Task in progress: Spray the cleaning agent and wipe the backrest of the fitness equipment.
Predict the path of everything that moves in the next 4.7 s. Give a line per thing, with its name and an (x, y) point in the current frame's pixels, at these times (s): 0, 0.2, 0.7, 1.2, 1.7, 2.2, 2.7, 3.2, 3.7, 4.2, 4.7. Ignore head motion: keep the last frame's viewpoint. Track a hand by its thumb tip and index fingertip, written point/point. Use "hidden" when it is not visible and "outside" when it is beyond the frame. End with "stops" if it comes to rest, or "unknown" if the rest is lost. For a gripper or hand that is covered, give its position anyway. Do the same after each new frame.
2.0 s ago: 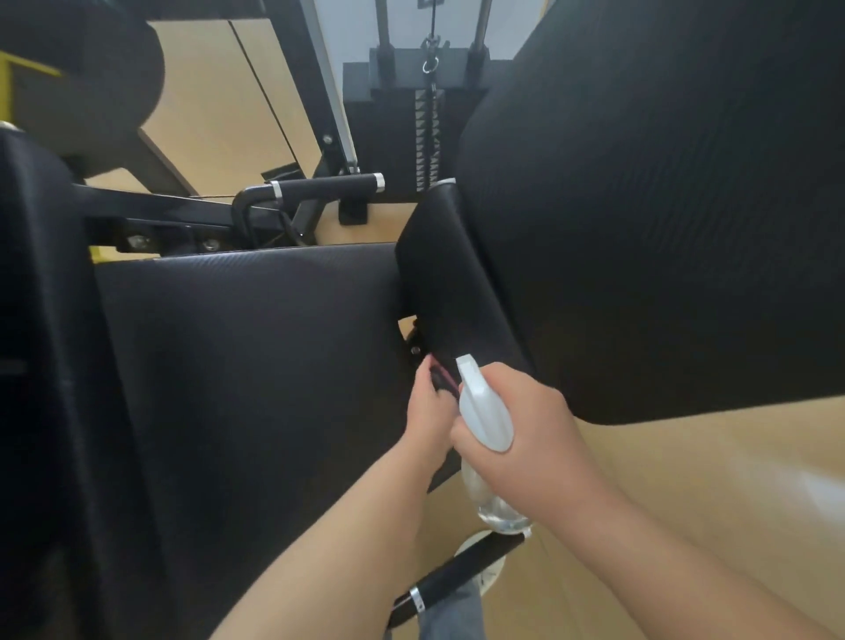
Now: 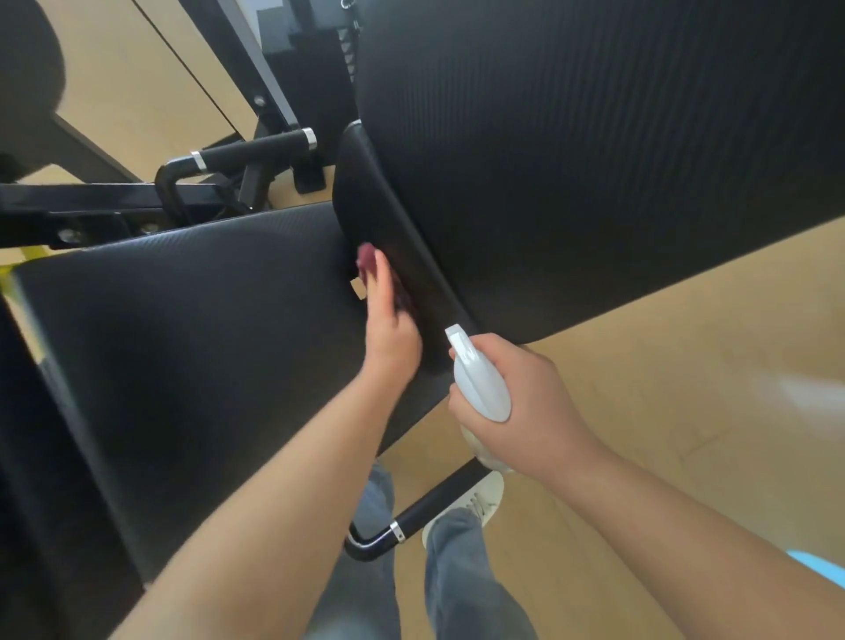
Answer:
clear spray bottle with white trigger head: (482, 400) (489, 405) (553, 450) (565, 481) (548, 474) (592, 450) (515, 468) (466, 447) (431, 429) (431, 412) (481, 504)
maroon and black cleaning cloth: (372, 267) (362, 263) (449, 308) (454, 350) (440, 393) (471, 360) (458, 339) (401, 252) (363, 227) (360, 272) (396, 380)
left hand: (397, 309)/(372, 249) (396, 310)/(370, 249) (481, 356)/(443, 293) (481, 373)/(459, 359) (448, 385)/(441, 388) (446, 367)/(458, 352) (441, 318)/(433, 317) (413, 261)/(407, 246) (377, 218)/(362, 216) (370, 262)/(355, 262) (355, 338)/(377, 342)
right hand: (450, 385)/(457, 361) (452, 391)/(465, 367) (533, 435)/(532, 418) (546, 467)/(551, 458) (524, 454)/(538, 451) (570, 428)/(573, 406) (488, 448)/(489, 427) (437, 428)/(441, 402) (403, 407)/(409, 384) (403, 395)/(410, 380) (427, 485)/(442, 455)

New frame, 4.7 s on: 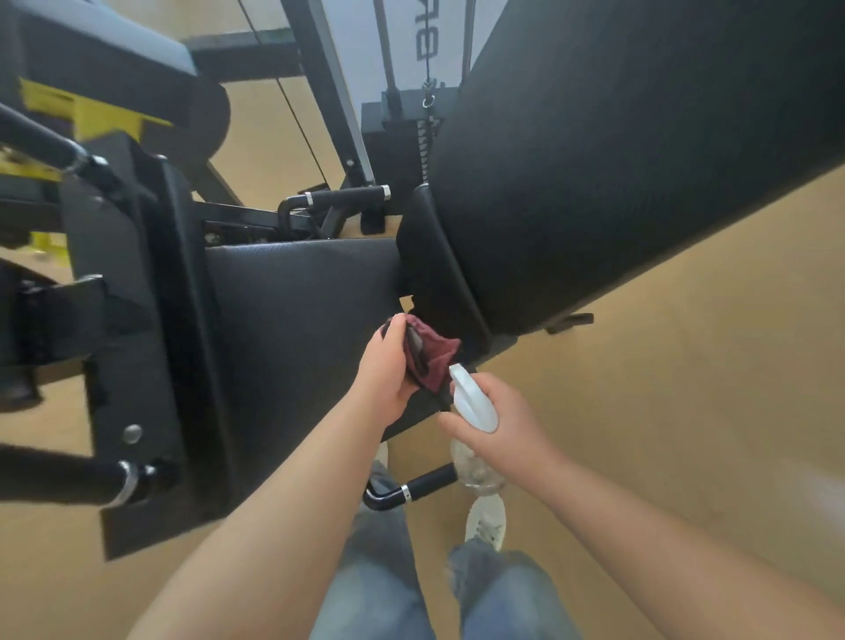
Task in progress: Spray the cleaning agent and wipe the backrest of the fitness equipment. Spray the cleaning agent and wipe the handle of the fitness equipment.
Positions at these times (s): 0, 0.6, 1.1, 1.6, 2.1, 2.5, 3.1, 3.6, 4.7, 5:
clear spray bottle with white trigger head: (475, 431) (411, 450) (301, 360) (260, 429) (211, 443) (275, 402) (252, 396) (291, 397) (341, 387) (318, 390)
maroon and black cleaning cloth: (426, 351) (306, 402) (246, 404) (177, 567) outside outside outside outside outside (23, 465)
left hand: (403, 316)/(417, 324) (260, 350)/(304, 347) (183, 362)/(226, 339) (120, 607)/(125, 529) outside outside outside (52, 450)/(32, 442) outside (77, 420)/(79, 452)
right hand: (440, 413)/(453, 396) (342, 450)/(375, 424) (228, 380)/(214, 346) (217, 469)/(150, 479) (128, 495)/(123, 485) (202, 452)/(184, 451) (196, 439)/(157, 446) (242, 438)/(206, 440) (294, 420)/(261, 420) (272, 419)/(239, 419)

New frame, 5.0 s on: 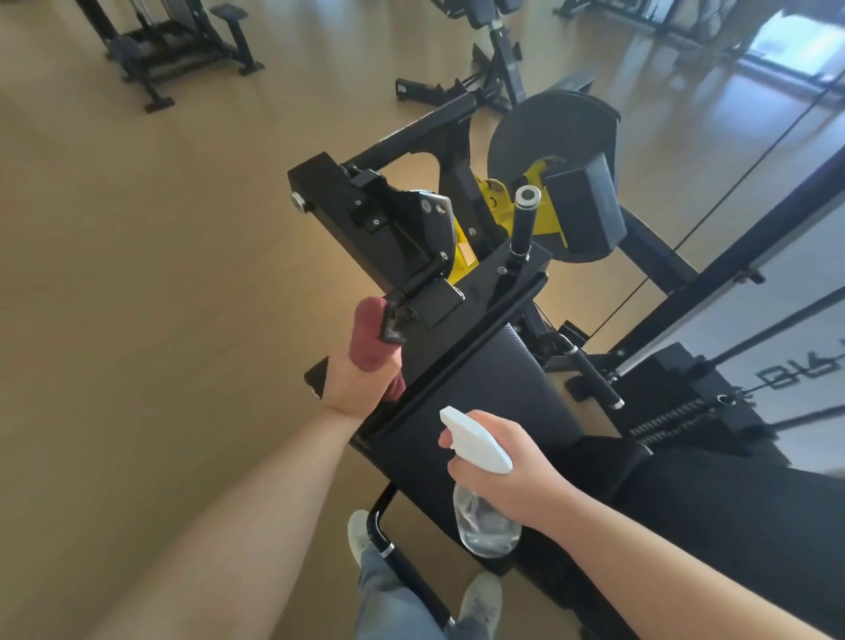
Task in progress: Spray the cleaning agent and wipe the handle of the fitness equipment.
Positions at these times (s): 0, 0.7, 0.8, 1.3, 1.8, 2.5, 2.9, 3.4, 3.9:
clear spray bottle with white trigger head: (483, 486) (478, 508) (480, 515) (447, 454) (432, 380) (550, 323) (570, 302) (586, 315) (582, 317)
maroon and black cleaning cloth: (376, 340) (384, 372) (375, 379) (374, 385) (385, 279) (492, 284) (520, 258) (537, 224) (542, 202)
left hand: (402, 347)/(391, 361) (399, 360)/(398, 354) (397, 372)/(394, 365) (403, 373)/(381, 364) (420, 207)/(423, 235) (507, 234)/(506, 264) (500, 223)/(526, 247) (547, 236)/(534, 219) (556, 204)/(555, 189)
right hand: (454, 463)/(448, 446) (444, 487)/(437, 467) (448, 494)/(440, 474) (423, 433)/(415, 414) (415, 355)/(417, 340) (530, 300)/(536, 279) (550, 278)/(557, 273) (564, 292)/(571, 280) (561, 299)/(565, 282)

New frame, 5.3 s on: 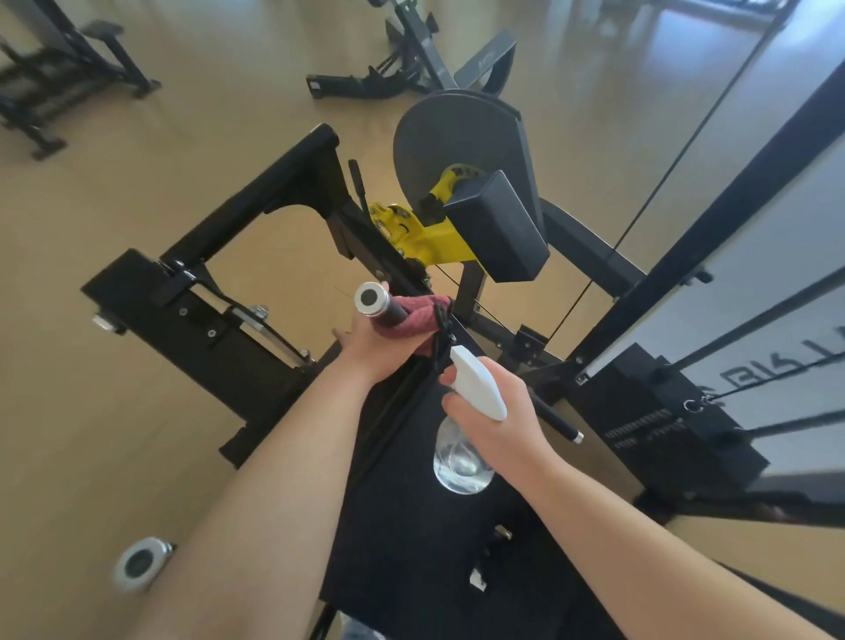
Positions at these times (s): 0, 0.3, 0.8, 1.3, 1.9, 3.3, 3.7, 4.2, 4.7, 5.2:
clear spray bottle with white trigger head: (469, 425) (471, 418) (472, 425) (527, 450) (573, 434) (614, 456) (619, 456) (636, 464) (608, 443) (617, 437)
maroon and black cleaning cloth: (417, 319) (394, 289) (402, 316) (461, 416) (489, 376) hidden (538, 411) (581, 443) (517, 387) (506, 379)
left hand: (430, 311)/(404, 293) (419, 280)/(408, 273) (418, 318)/(404, 326) (483, 412)/(481, 406) (494, 372)/(499, 368) (566, 424)/(562, 414) (536, 409)/(534, 393) (595, 437)/(573, 427) (523, 391)/(510, 373) (567, 417)/(548, 403)
right hand: (443, 393)/(444, 369) (446, 391)/(448, 365) (446, 395)/(449, 378) (506, 421)/(509, 413) (550, 423)/(550, 408) (590, 447)/(590, 437) (594, 449)/(594, 436) (612, 453)/(615, 443) (587, 433)/(587, 423) (594, 428)/(598, 417)

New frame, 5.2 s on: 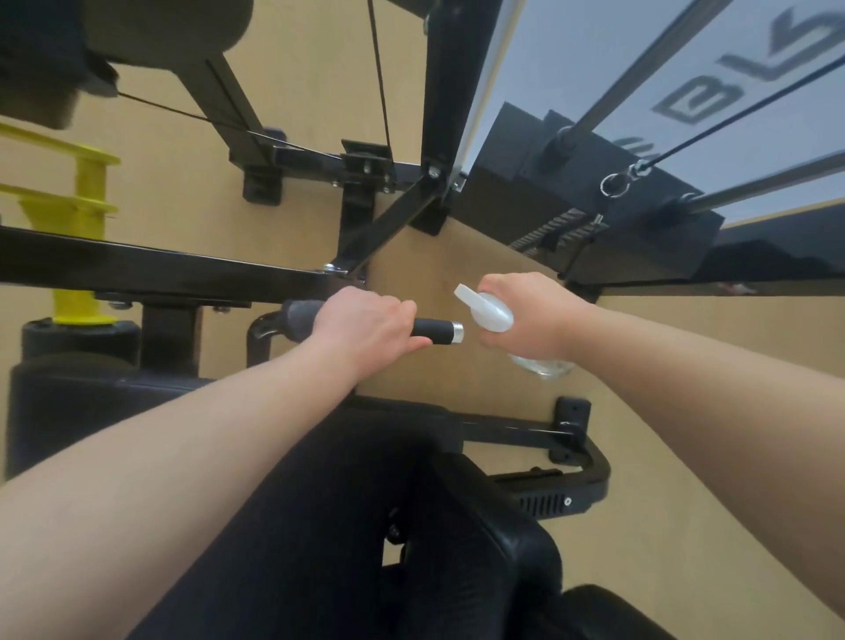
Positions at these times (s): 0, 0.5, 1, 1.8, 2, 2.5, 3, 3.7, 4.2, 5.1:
clear spray bottle with white trigger head: (516, 334) (508, 336) (550, 339) (406, 476) outside outside outside outside outside outside
maroon and black cleaning cloth: (302, 319) (371, 329) (455, 362) (309, 550) outside outside outside outside outside outside
left hand: (430, 328)/(393, 318) (387, 355)/(360, 277) (498, 310)/(472, 316) (179, 520)/(298, 484) outside outside outside outside outside outside
right hand: (475, 334)/(478, 309) (463, 333)/(464, 304) (503, 331)/(509, 306) (332, 494)/(319, 417) outside outside outside outside outside outside

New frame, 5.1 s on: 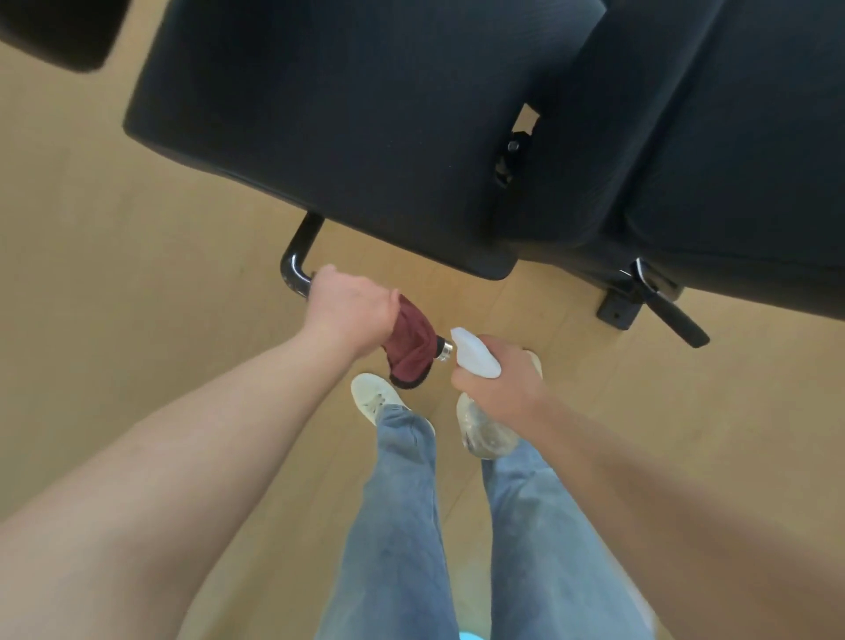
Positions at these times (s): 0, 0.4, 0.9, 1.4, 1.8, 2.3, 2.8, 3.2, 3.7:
clear spray bottle with white trigger head: (485, 396) (497, 388) (485, 377) (469, 390) (477, 391) (447, 385) (463, 387) (446, 394) (415, 410)
maroon and black cleaning cloth: (407, 339) (428, 333) (446, 342) (401, 309) (449, 350) (342, 283) (357, 298) (349, 302) (301, 351)
left hand: (393, 284)/(373, 306) (409, 332)/(401, 317) (425, 340)/(423, 337) (380, 288)/(352, 297) (444, 348)/(429, 338) (359, 282)/(296, 289) (359, 273)/(370, 293) (372, 295)/(378, 315) (317, 372)/(324, 372)
right hand: (460, 369)/(469, 373) (471, 364)/(474, 359) (454, 356)/(458, 343) (445, 378)/(451, 363) (447, 372)/(454, 355) (416, 368)/(416, 347) (430, 372)/(429, 348) (417, 377)/(413, 358) (379, 391)/(375, 372)

